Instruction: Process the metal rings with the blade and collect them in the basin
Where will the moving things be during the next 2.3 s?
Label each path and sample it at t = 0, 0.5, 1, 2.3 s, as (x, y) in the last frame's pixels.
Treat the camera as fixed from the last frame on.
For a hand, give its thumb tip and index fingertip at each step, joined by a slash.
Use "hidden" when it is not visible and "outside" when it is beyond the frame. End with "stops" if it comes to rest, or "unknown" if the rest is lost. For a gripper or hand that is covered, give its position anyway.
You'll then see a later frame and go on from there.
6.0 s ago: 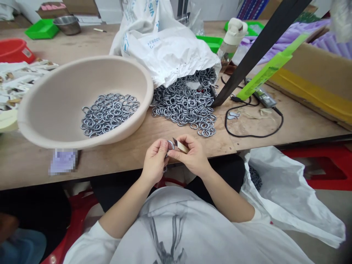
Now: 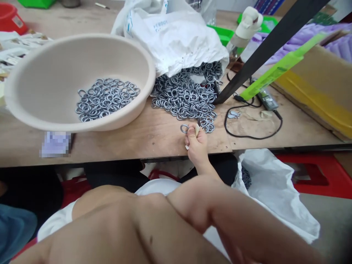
metal ring: (184, 128) (185, 128) (185, 132) (173, 138)

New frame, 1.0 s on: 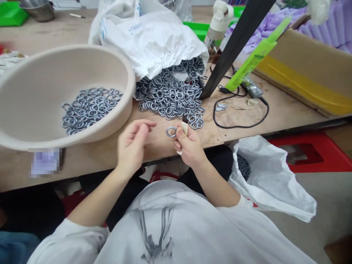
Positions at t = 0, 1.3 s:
metal ring: (172, 132) (160, 139)
left hand: (153, 129)/(160, 126) (161, 135)/(162, 147)

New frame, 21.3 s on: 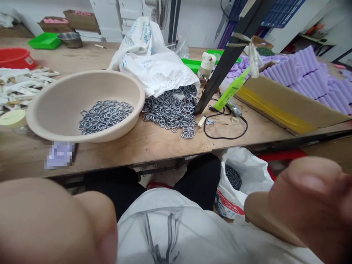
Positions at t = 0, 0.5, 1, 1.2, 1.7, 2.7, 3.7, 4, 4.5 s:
small blade with cream handle: (202, 121) (201, 120) (209, 133) (181, 147) (174, 153) (167, 149) (193, 132) (183, 131) (188, 134)
metal ring: (175, 130) (175, 130) (171, 133) (171, 144) (165, 150) (156, 152) hidden hidden hidden

